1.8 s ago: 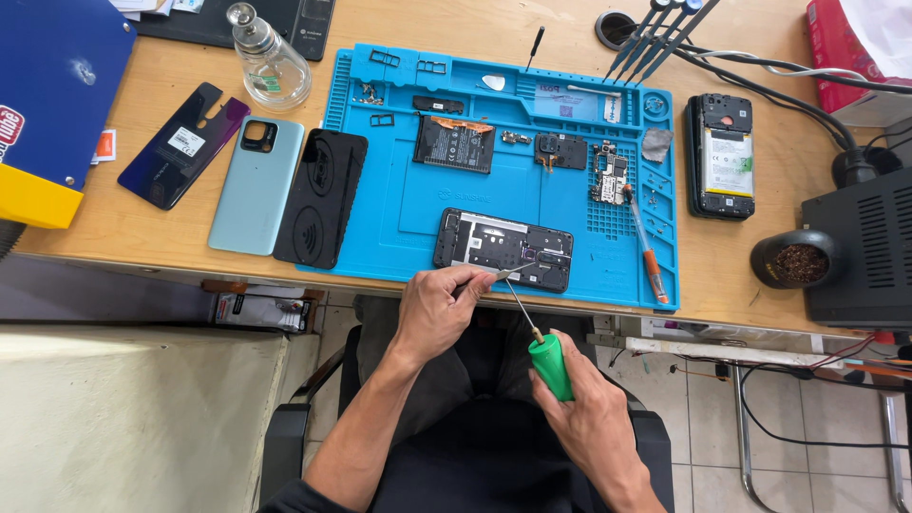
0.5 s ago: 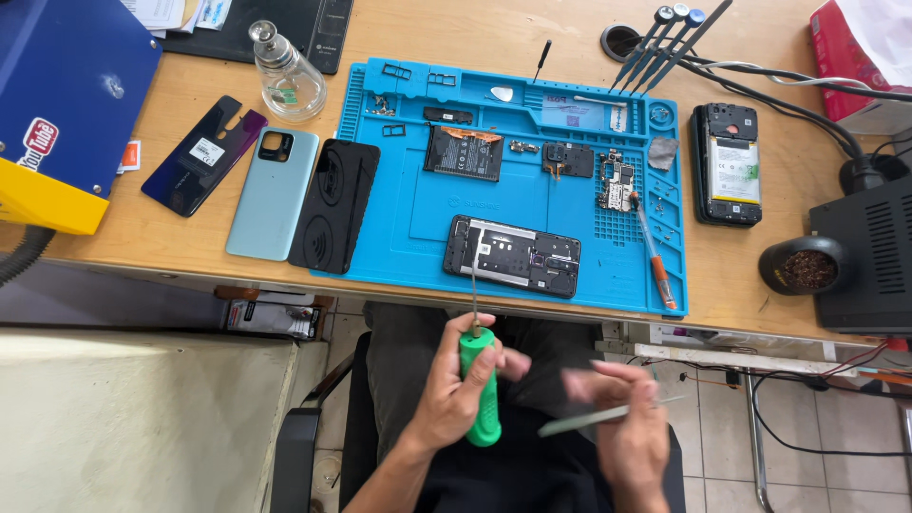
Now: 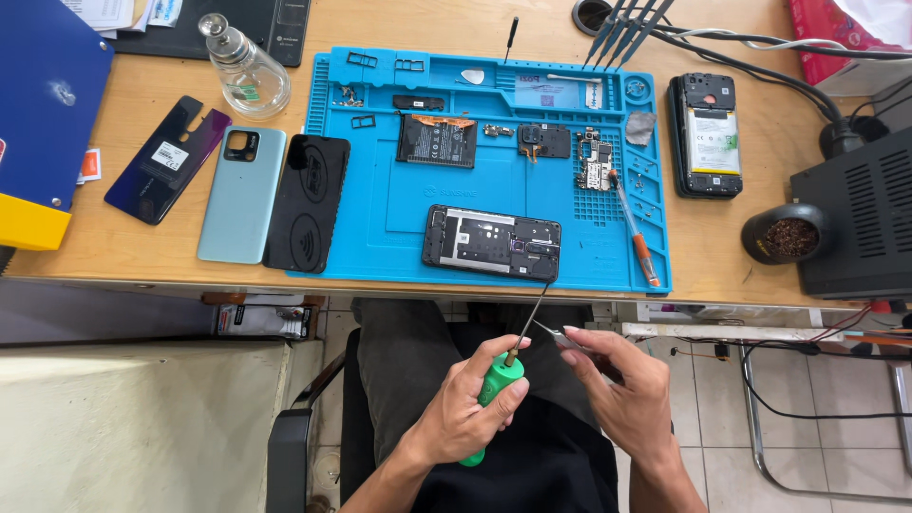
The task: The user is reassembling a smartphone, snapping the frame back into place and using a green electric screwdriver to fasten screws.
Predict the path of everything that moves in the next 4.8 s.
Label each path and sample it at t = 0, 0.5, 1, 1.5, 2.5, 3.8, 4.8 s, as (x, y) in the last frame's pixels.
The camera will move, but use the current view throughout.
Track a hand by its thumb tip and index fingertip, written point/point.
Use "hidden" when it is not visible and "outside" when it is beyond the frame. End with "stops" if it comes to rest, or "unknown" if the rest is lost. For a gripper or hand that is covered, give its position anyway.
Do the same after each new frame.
green electric screwdriver: (494, 392) (491, 391) (482, 363) (479, 371) (482, 392) (423, 404) (412, 386)
flat metal pry tool: (573, 346) (568, 346) (554, 317) (553, 314) (549, 316) (389, 113) (520, 156)
left hand: (525, 391)/(532, 350) (522, 394)/(526, 354) (500, 377)/(506, 350) (499, 388)/(506, 351) (501, 408)/(512, 375) (449, 405)/(454, 383) (437, 383)/(442, 358)
right hand: (567, 364)/(571, 340) (557, 359)/(561, 345) (554, 335)/(562, 348) (557, 327)/(562, 344) (554, 329)/(561, 347) (394, 87)/(397, 89) (514, 116)/(516, 111)

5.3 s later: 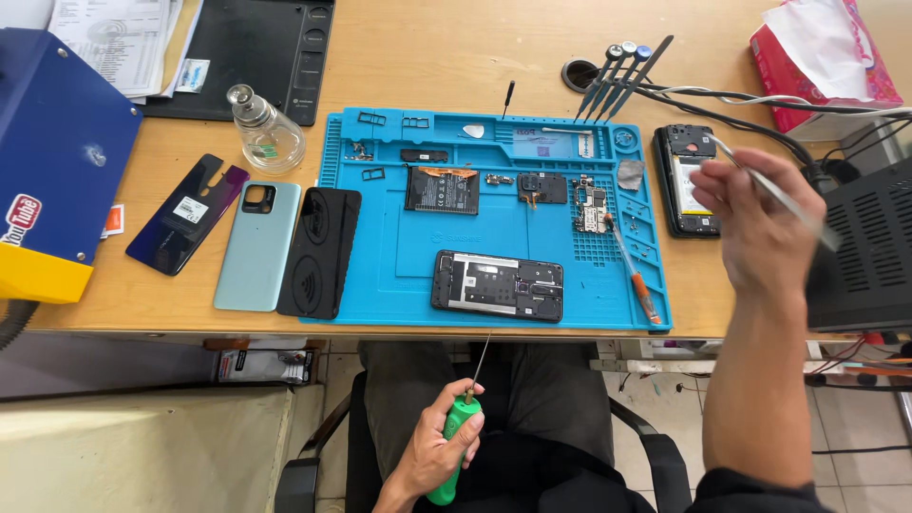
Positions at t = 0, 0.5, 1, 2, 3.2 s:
green electric screwdriver: (456, 433) (449, 433) (465, 431) (483, 441) (488, 444)
flat metal pry tool: (777, 194) (583, 72) stops
orange-handled craft knife: (635, 271) (635, 271) (635, 271) (738, 246) (822, 233)
left hand: (482, 423)/(486, 400) (472, 424)/(475, 400) (462, 410)/(478, 366) (485, 422)/(493, 374) (494, 423)/(504, 380)
right hand: (735, 176)/(732, 161) (563, 91)/(564, 92) (561, 112)/(580, 141) (733, 268)/(745, 270) (807, 259)/(820, 252)

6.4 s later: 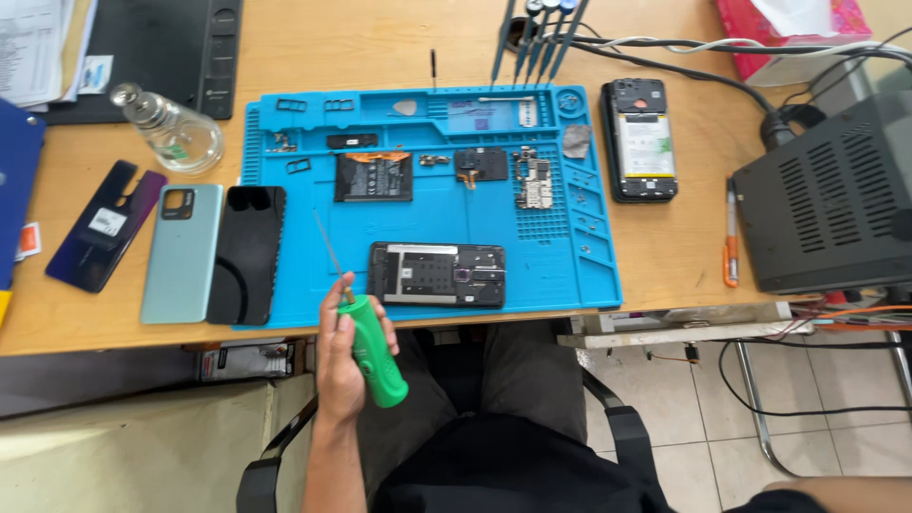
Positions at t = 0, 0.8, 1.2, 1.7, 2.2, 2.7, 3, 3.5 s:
green electric screwdriver: (370, 346) (506, 434) (522, 439) (524, 435) (529, 438) stops
left hand: (348, 325)/(353, 283) (443, 379)/(430, 327) (471, 332)/(463, 303) (506, 374)/(486, 318) (507, 377)/(486, 319) (501, 368)/(486, 319) (498, 360)/(485, 317) (496, 357)/(485, 317)
right hand: (858, 485)/(868, 403) (488, 429)/(482, 393) (519, 412)/(495, 376) (518, 414)/(501, 377) (522, 418)/(501, 386) (530, 412)/(507, 375) (528, 415)/(504, 378) (526, 413)/(500, 379)

